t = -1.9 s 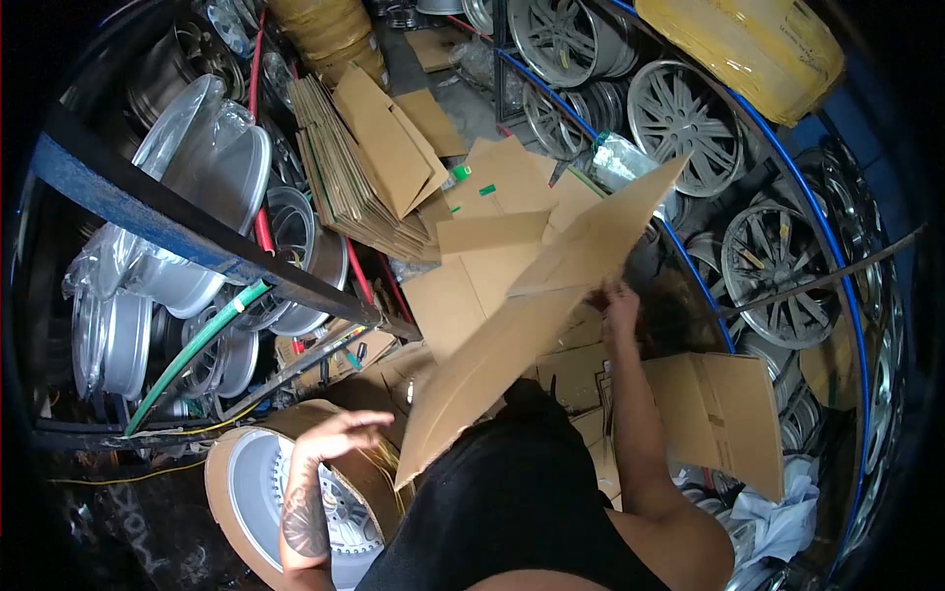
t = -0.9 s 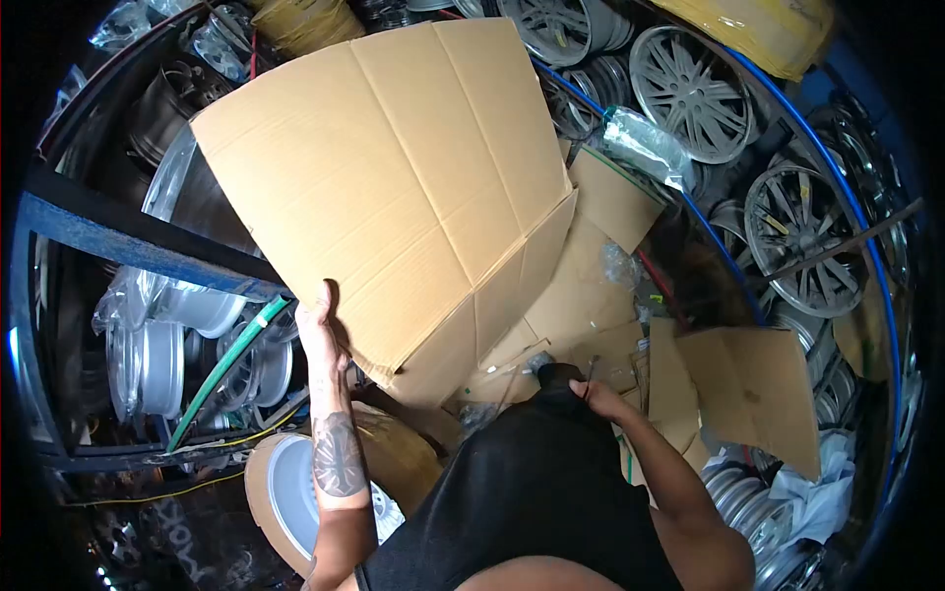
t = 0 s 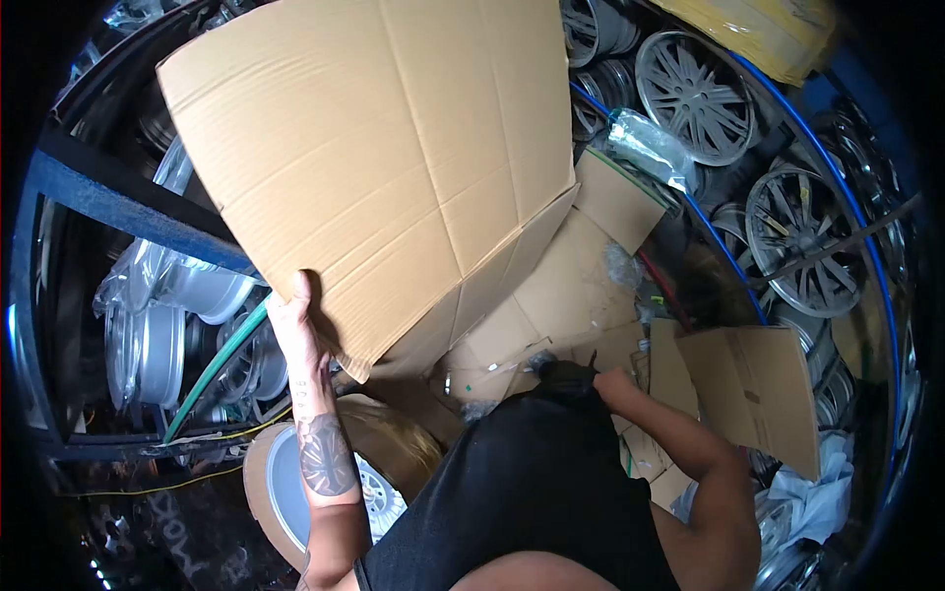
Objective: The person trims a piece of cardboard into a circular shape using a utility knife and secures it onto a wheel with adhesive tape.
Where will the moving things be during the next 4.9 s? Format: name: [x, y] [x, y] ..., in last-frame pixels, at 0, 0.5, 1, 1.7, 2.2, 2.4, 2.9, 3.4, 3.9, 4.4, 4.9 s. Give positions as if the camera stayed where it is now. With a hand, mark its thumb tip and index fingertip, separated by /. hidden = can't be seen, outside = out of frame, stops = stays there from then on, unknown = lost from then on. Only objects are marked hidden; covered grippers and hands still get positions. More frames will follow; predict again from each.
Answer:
large brown cardboard sheet: [391, 170] [441, 238] [485, 276] [492, 260] [476, 252] [475, 230] [472, 251] [485, 282] [460, 285] [459, 287] [459, 272]
grey and red utility knife: [592, 362] [605, 369] [629, 391] [612, 290] [600, 303] [581, 289] [550, 281] [559, 280] [556, 300] [538, 285] [532, 274]
left hand: [297, 271]/[295, 255] [435, 361]/[430, 352] [436, 345]/[435, 343] [466, 338]/[478, 338] [463, 333]/[467, 337] [461, 321]/[455, 321] [471, 342]/[471, 341] [471, 359]/[478, 358] [463, 373]/[462, 373] [473, 370]/[462, 372] [509, 374]/[493, 378]
right hand: [602, 394]/[603, 392] [603, 403]/[609, 398] [643, 403]/[636, 385] [622, 298]/[619, 292] [604, 314]/[603, 301] [583, 296]/[581, 298] [549, 286]/[555, 291] [560, 288]/[565, 287] [556, 305]/[557, 303] [540, 289]/[539, 287] [533, 277]/[531, 281]

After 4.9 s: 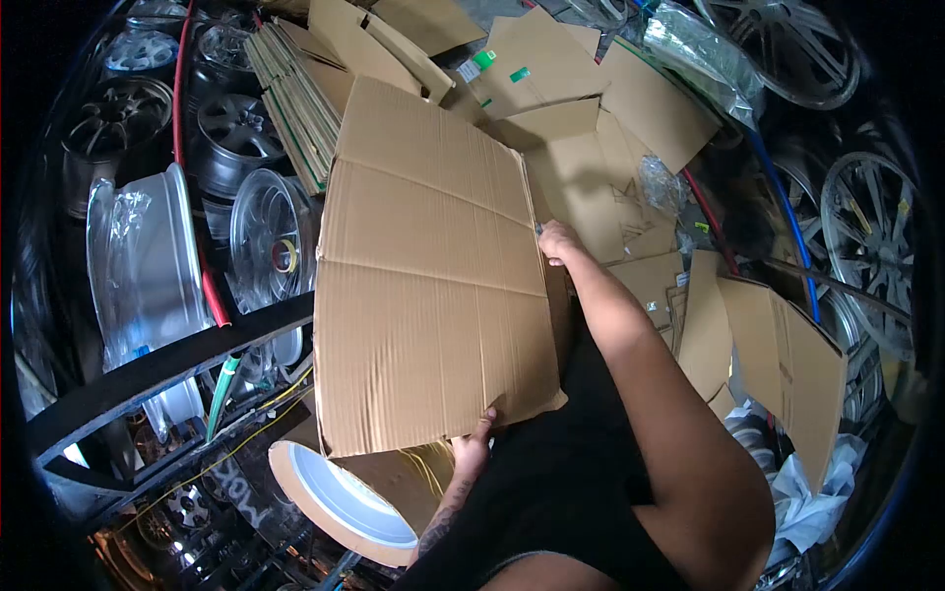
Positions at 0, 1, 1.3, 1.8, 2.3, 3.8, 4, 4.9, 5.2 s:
large brown cardboard sheet: [431, 270] [426, 263] [355, 238] [280, 301] [364, 481] [331, 504] [327, 500] [334, 492] [315, 497]
grey and red utility knife: [542, 230] [568, 342] [560, 290] [574, 154] hidden [273, 405] [273, 407] [297, 390] [253, 403]
left hand: [491, 409]/[477, 402] [472, 389]/[447, 382] [394, 391]/[380, 381] [337, 447]/[332, 437] [282, 540]/[269, 526] [382, 559]/[377, 555] [362, 550]/[370, 559] [353, 545]/[369, 560] [349, 549]/[366, 561]
right hand: [543, 236]/[541, 239] [571, 345]/[566, 329] [549, 318]/[569, 291] [583, 176]/[589, 194] [538, 238]/[525, 246] [284, 409]/[267, 399] [281, 406]/[264, 402] [309, 399]/[300, 393] [265, 410]/[258, 405]

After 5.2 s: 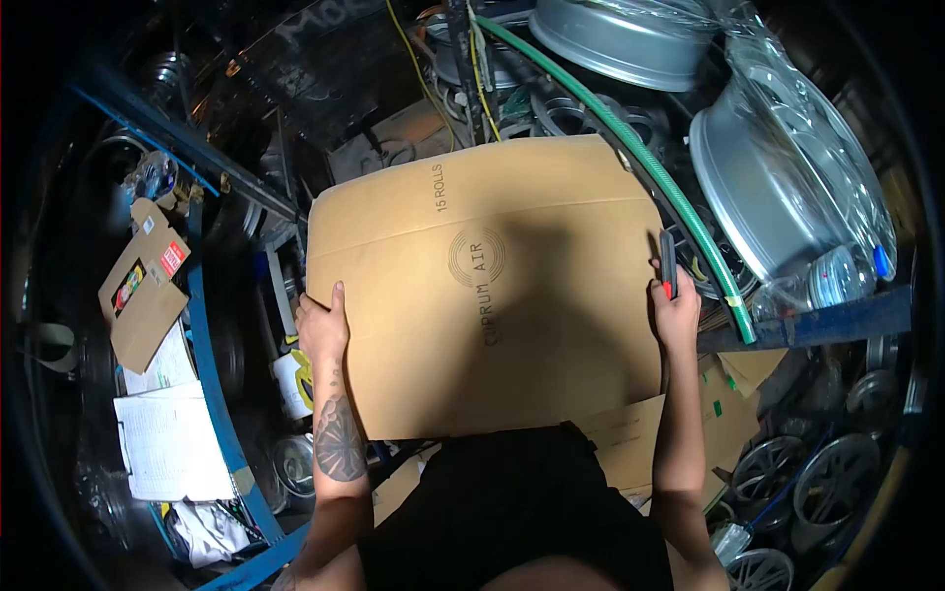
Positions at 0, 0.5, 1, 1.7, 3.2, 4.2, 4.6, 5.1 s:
large brown cardboard sheet: [487, 288] [483, 288] [457, 290] [470, 272] [455, 287] [476, 290] [479, 274] [468, 266]
grey and red utility knife: [667, 266] [663, 262] [623, 269] [560, 156] [611, 258] [645, 251] [576, 151] [569, 140]
left hand: [339, 286]/[304, 297] [532, 228]/[527, 193] [533, 235]/[529, 202] [527, 135]/[521, 149] [330, 283]/[301, 271] [547, 145]/[543, 147] [547, 136]/[545, 143] [543, 131]/[542, 139]
right hand: [658, 285]/[659, 265] [656, 276]/[662, 262] [613, 288]/[615, 277] [561, 163]/[565, 144] [594, 273]/[606, 268] [643, 278]/[656, 238] [581, 159]/[587, 144] [574, 144]/[581, 147]

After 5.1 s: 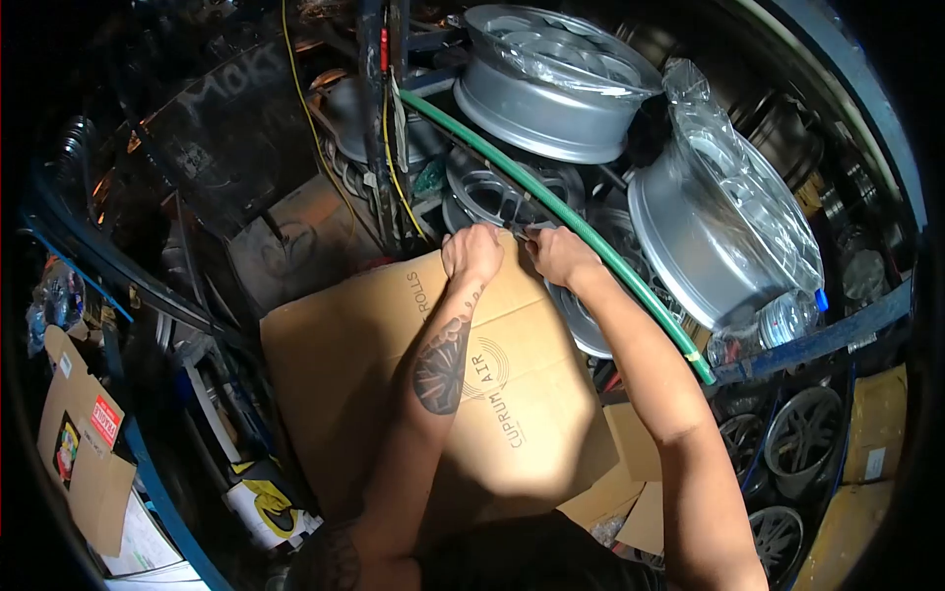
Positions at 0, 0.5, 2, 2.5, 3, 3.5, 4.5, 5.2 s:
large brown cardboard sheet: [436, 384] [451, 382] [437, 437] [435, 437] [415, 421] [411, 396] [391, 386] [407, 393]
grey and red utility knife: [524, 238] [597, 371] [560, 333] [557, 344] [542, 343] [444, 241] [420, 239] [522, 284]
left hand: [493, 230]/[490, 236] [486, 228]/[486, 225] [335, 494]/[307, 491] [329, 497]/[310, 499] [369, 283]/[351, 279] [366, 275]/[353, 274] [418, 276]/[365, 213] [425, 270]/[411, 255]
right hand: [533, 244]/[534, 243] [605, 381]/[602, 366] [547, 351]/[551, 345] [549, 357]/[554, 343] [550, 359]/[553, 339] [453, 259]/[453, 251] [436, 243]/[427, 230] [537, 294]/[534, 276]

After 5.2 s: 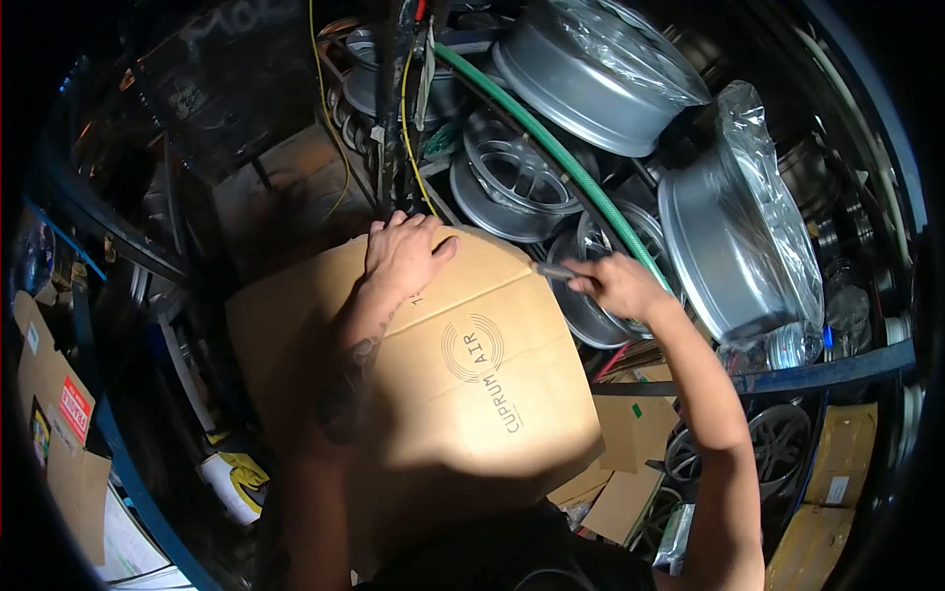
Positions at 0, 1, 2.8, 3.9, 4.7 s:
large brown cardboard sheet: [421, 377] [416, 377] [429, 381] [352, 436] [363, 458]
grey and red utility knife: [558, 272] [553, 250] [468, 198] [248, 284] [227, 360]
left hand: [454, 243]/[437, 224] [453, 216]/[446, 206] unknown
right hand: [575, 286]/[570, 265] [553, 261]/[563, 265] [481, 222]/[487, 228] [260, 285]/[281, 283] [229, 339]/[219, 347]

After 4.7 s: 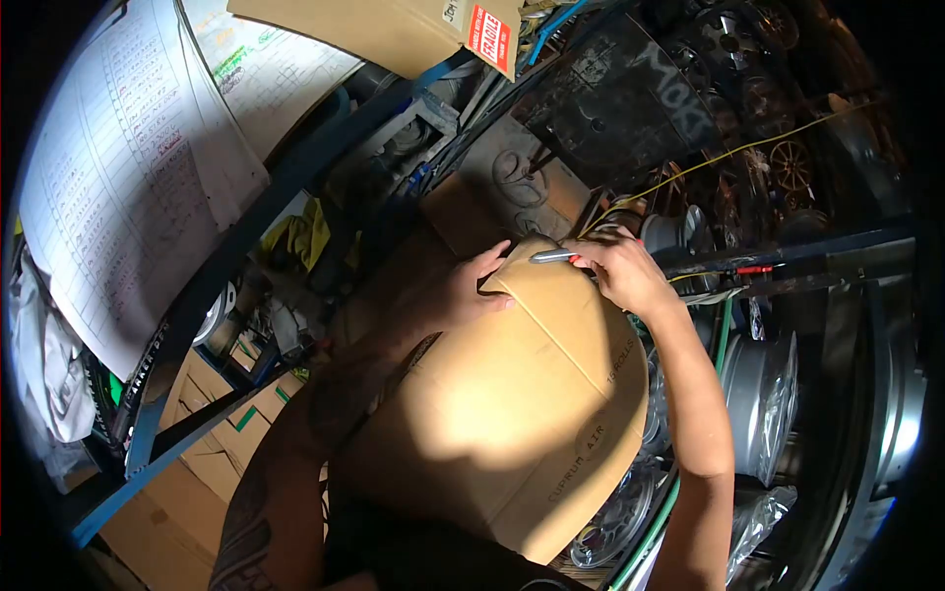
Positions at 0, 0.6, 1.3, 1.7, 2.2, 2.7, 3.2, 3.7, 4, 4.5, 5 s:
large brown cardboard sheet: [495, 406] [515, 407] [519, 402] [532, 409] [536, 410] [536, 410] [530, 412] [524, 422] [518, 422] [519, 426] [516, 434]
grey and red utility knife: [557, 256] [592, 270] [610, 276] [596, 288] [585, 284] [624, 305] [593, 273] [570, 280] [561, 316] [564, 243] [582, 255]
left hand: [510, 301]/[506, 242] [511, 299]/[515, 262] [534, 270]/[514, 261] [539, 277]/[534, 260] [580, 241]/[565, 228] [571, 239]/[564, 231] [528, 271]/[511, 270] [531, 269]/[517, 267] [527, 267]/[518, 265] [540, 290]/[546, 259] [530, 326]/[505, 301]
right hand: [586, 261]/[569, 247] [635, 278]/[609, 265] [607, 288]/[600, 295] [595, 300]/[601, 297] [583, 300]/[588, 302] [607, 320]/[599, 316] [590, 292]/[593, 282] [571, 302]/[577, 303] [567, 331]/[575, 329] [573, 263]/[572, 268] [582, 274]/[579, 286]

